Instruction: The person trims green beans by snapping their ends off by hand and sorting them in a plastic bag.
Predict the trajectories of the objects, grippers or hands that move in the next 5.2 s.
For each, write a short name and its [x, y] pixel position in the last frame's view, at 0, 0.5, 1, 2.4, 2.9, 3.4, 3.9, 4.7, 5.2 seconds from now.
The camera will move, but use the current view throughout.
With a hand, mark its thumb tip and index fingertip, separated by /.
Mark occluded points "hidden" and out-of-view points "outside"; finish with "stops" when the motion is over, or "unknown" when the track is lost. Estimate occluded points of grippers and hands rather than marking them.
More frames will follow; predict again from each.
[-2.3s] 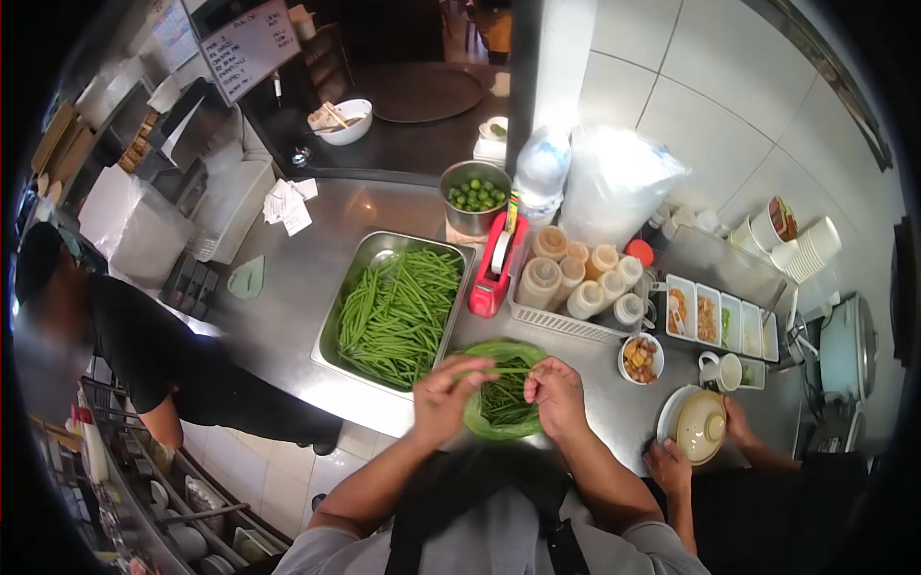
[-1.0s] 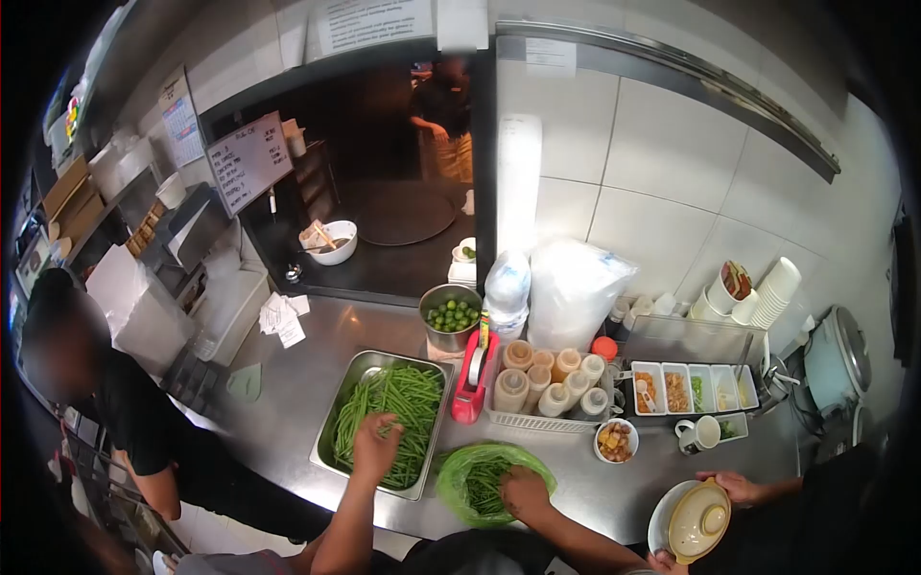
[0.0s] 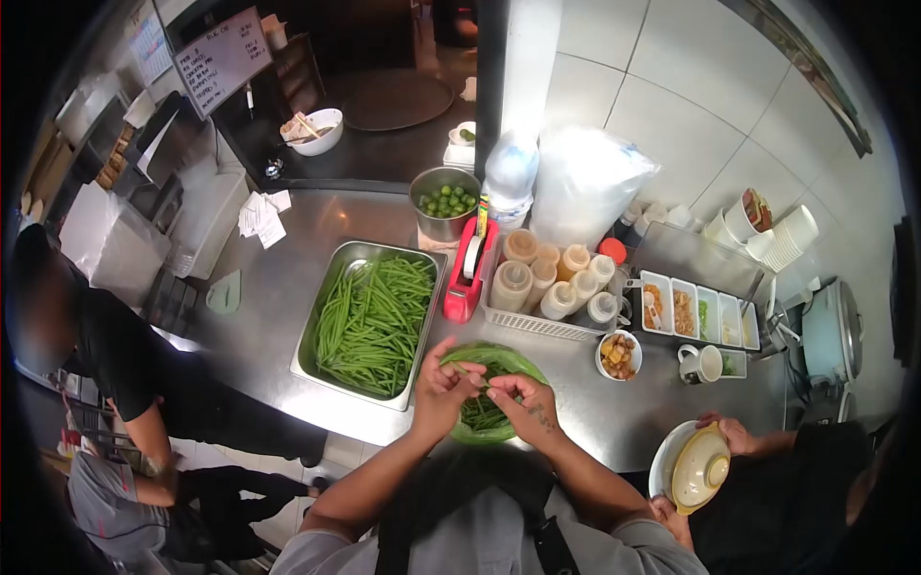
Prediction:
left hand: [477, 376]/[453, 339] [463, 367]/[434, 331] [472, 378]/[474, 372] [475, 376]/[474, 371] [480, 403]/[478, 397] [482, 403]/[482, 395] [381, 323]/[374, 307] [482, 405]/[487, 396] [484, 399]/[486, 398]
right hand: [492, 394]/[492, 383] [494, 390]/[494, 384] [497, 381]/[494, 385] [493, 392]/[495, 396] [500, 398]/[499, 390] [509, 372]/[507, 378] [491, 405]/[494, 401] [498, 403]/[500, 396] [493, 397]/[496, 394]

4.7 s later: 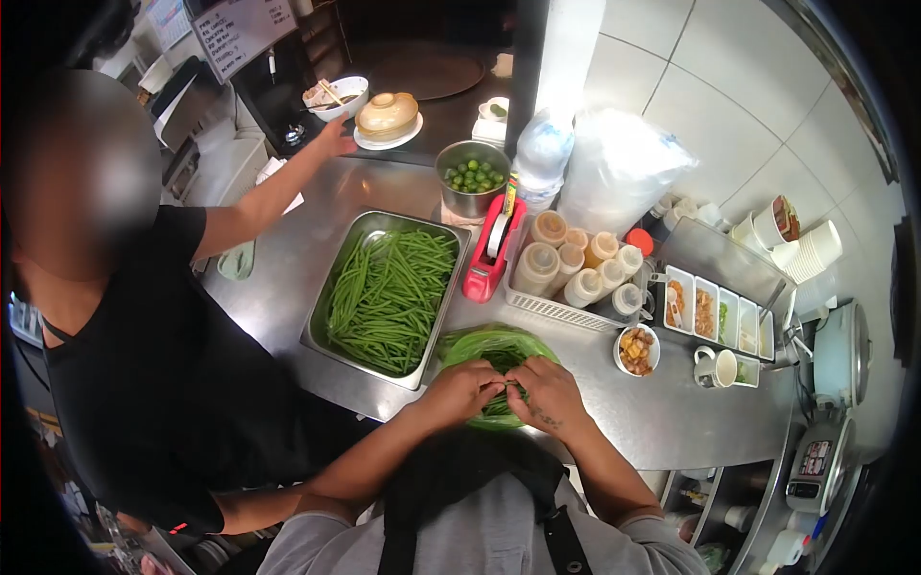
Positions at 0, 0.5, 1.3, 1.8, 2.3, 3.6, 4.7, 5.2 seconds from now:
green bean: [505, 382] [506, 384] [444, 337] hidden hidden hidden hidden hidden
left hand: [498, 391]/[503, 382] [501, 384]/[502, 383] [426, 329]/[433, 324] [401, 308]/[402, 300] [480, 366]/[483, 351] [493, 373]/[499, 373] [389, 301]/[388, 286] [486, 368]/[488, 359]
right hand: [516, 390]/[518, 384] [510, 384]/[514, 381] [512, 390]/[516, 378] [510, 392]/[513, 380] [507, 391]/[509, 382] [533, 358]/[525, 357] [511, 385]/[514, 381] [504, 383]/[501, 364]

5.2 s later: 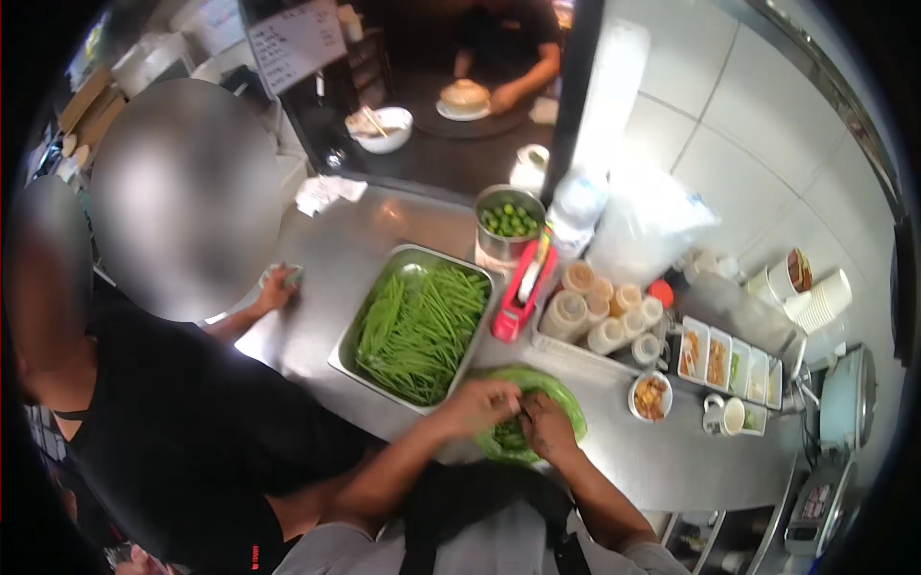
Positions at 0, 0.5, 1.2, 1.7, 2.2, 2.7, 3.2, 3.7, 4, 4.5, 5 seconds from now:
green bean: [518, 407] [513, 405] [537, 426] [537, 414] [532, 411] [517, 408] [524, 414] [524, 415] [522, 416] [535, 421] [486, 389]
left hand: [511, 405]/[513, 397] [514, 421]/[513, 398] [530, 428]/[529, 424] [531, 417]/[539, 417] [511, 396]/[528, 393] [498, 388]/[515, 385] [501, 396]/[518, 391] [506, 397]/[522, 394] [505, 398]/[522, 393] [534, 427]/[547, 424] [483, 396]/[488, 386]
right hand: [525, 420]/[523, 403] [520, 400]/[523, 397] [543, 432]/[542, 431] [550, 411]/[545, 415] [545, 415]/[540, 415] [528, 421]/[521, 420] [543, 417]/[538, 416] [541, 418]/[535, 419] [541, 424]/[535, 424] [542, 417]/[537, 428] [559, 415]/[555, 420]

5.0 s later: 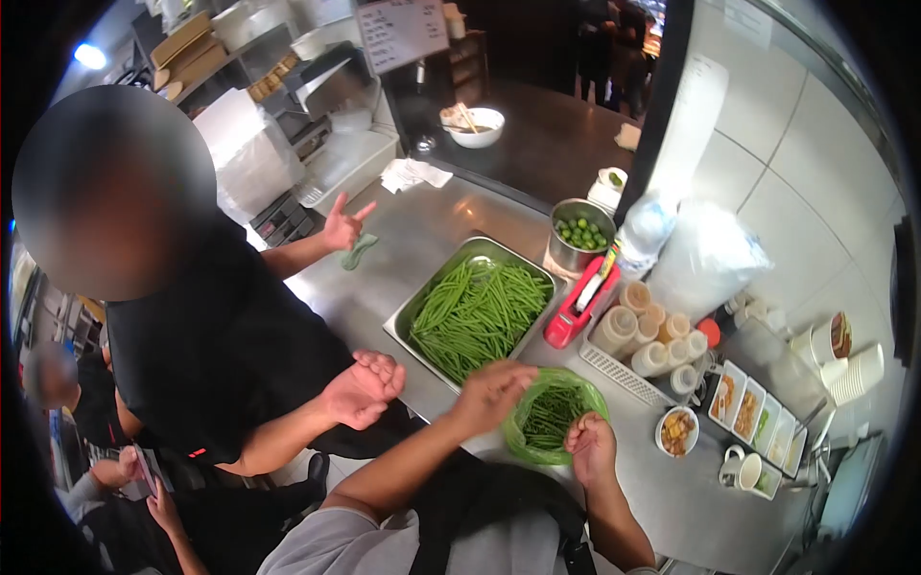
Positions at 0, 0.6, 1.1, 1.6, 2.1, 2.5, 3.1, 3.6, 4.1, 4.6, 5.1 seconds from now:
green bean: hidden hidden [544, 384] [546, 390] hidden hidden hidden [572, 410] [568, 414] [565, 422] hidden
left hand: [526, 382]/[533, 374] [502, 341]/[505, 327] [524, 394]/[528, 375] [537, 379]/[539, 372] [559, 420]/[571, 410] [554, 428]/[550, 432] [563, 430]/[566, 423] [549, 383]/[554, 388] [549, 388]/[558, 389] [554, 415]/[565, 412] [516, 366]/[527, 353]
right hand: [589, 422]/[585, 426] [569, 428]/[571, 428] [565, 406]/[563, 387] [559, 412]/[562, 407] [557, 425]/[565, 417] [568, 434]/[567, 431] [579, 432]/[582, 428] [609, 413]/[602, 409] [581, 428]/[569, 426] [570, 426]/[566, 429] [579, 417]/[581, 408]

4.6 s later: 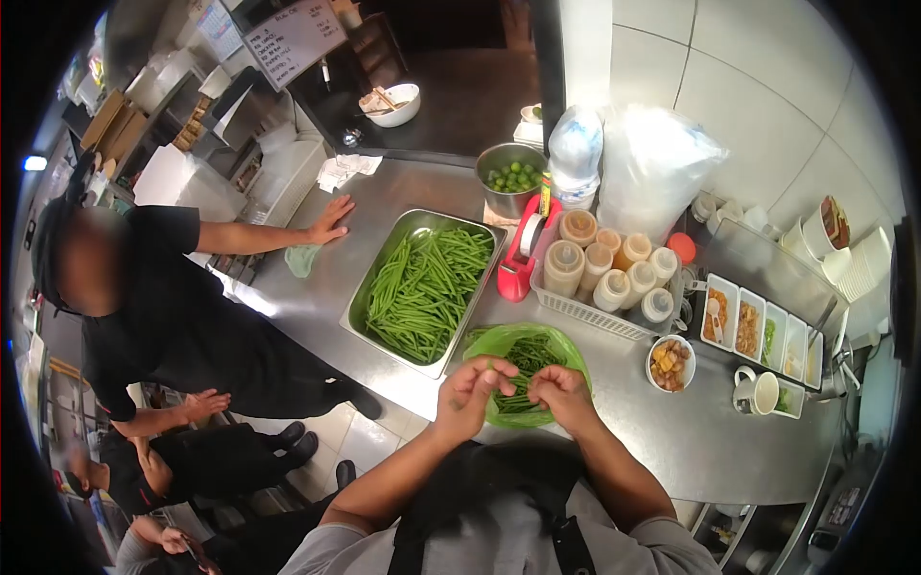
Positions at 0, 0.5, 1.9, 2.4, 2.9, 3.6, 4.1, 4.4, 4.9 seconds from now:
green bean: hidden hidden [514, 377] [523, 382] [519, 395] [499, 374] [518, 377] [482, 364] hidden
left hand: [495, 376]/[509, 371] [443, 332]/[449, 316] [484, 380]/[484, 369] [490, 395]/[491, 381] [503, 411]/[498, 410] [485, 361]/[499, 360] [497, 380]/[512, 372] [459, 366]/[473, 365] [397, 316]/[394, 309]
right hand: [531, 383]/[529, 387] [541, 372]/[542, 361] [544, 384]/[547, 377] [562, 390]/[562, 383] [558, 377]/[560, 372] [527, 394]/[523, 384] [543, 377]/[537, 375] [563, 358]/[551, 364] [531, 384]/[532, 370]

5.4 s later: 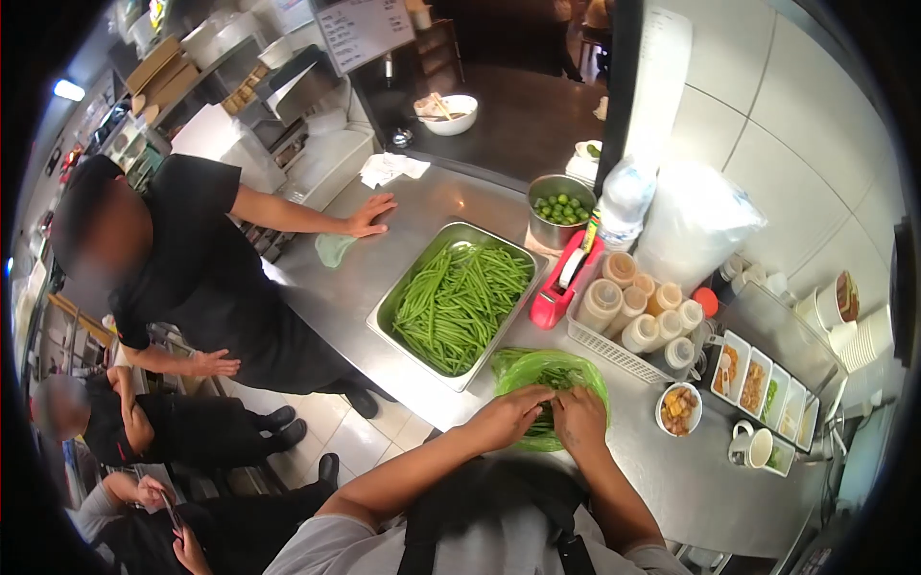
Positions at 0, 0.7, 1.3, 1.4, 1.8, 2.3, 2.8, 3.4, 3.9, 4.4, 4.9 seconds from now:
green bean: [551, 400] [559, 409] [539, 396] [540, 398] [562, 405] [485, 364] hidden hidden hidden hidden hidden
green bean: hidden hidden hidden hidden hidden hidden [449, 354] [551, 411] [560, 410] [533, 398] [547, 401]
left hand: [540, 413]/[552, 394] [545, 414]/[550, 403] [521, 373]/[533, 372] [522, 374]/[534, 373] [543, 415]/[560, 400] [482, 370]/[486, 359] [462, 357]/[466, 344] [547, 416]/[549, 409] [550, 419]/[551, 419] [530, 384]/[542, 381] [543, 398]/[552, 391]
right hand: [558, 404]/[559, 395] [570, 415]/[572, 413] [559, 408]/[559, 406] [553, 409]/[551, 408] [571, 396]/[567, 398] [574, 387]/[573, 383] [549, 419]/[550, 412] [554, 420]/[556, 416] [574, 406]/[570, 404] [542, 423]/[538, 417] [555, 413]/[554, 413]

